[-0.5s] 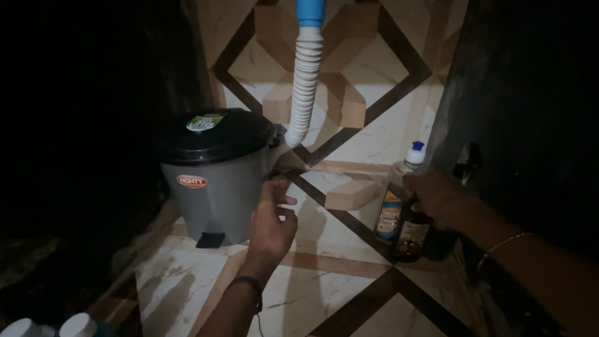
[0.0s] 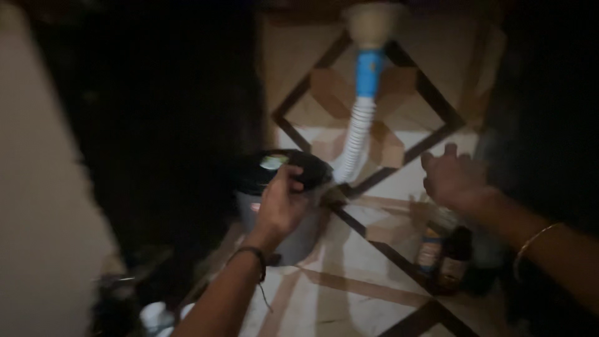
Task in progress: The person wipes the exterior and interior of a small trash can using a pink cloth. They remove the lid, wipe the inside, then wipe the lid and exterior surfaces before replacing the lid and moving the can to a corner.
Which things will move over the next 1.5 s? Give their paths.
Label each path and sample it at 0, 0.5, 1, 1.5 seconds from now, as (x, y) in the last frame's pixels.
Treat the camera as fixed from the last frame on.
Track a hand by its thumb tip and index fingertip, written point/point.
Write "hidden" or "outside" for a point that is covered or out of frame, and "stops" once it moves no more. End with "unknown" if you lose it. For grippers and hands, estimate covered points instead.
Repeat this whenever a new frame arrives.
dark brown bottle with white label: hidden (160, 316) (153, 323) (124, 187)
left hand: (306, 201)/(299, 173) (176, 248)/(178, 216) (171, 260)/(168, 232) (199, 204)/(202, 170)
right hand: (428, 184)/(426, 168) (201, 264)/(198, 234) (171, 299)/(168, 278) (166, 99)/(198, 105)

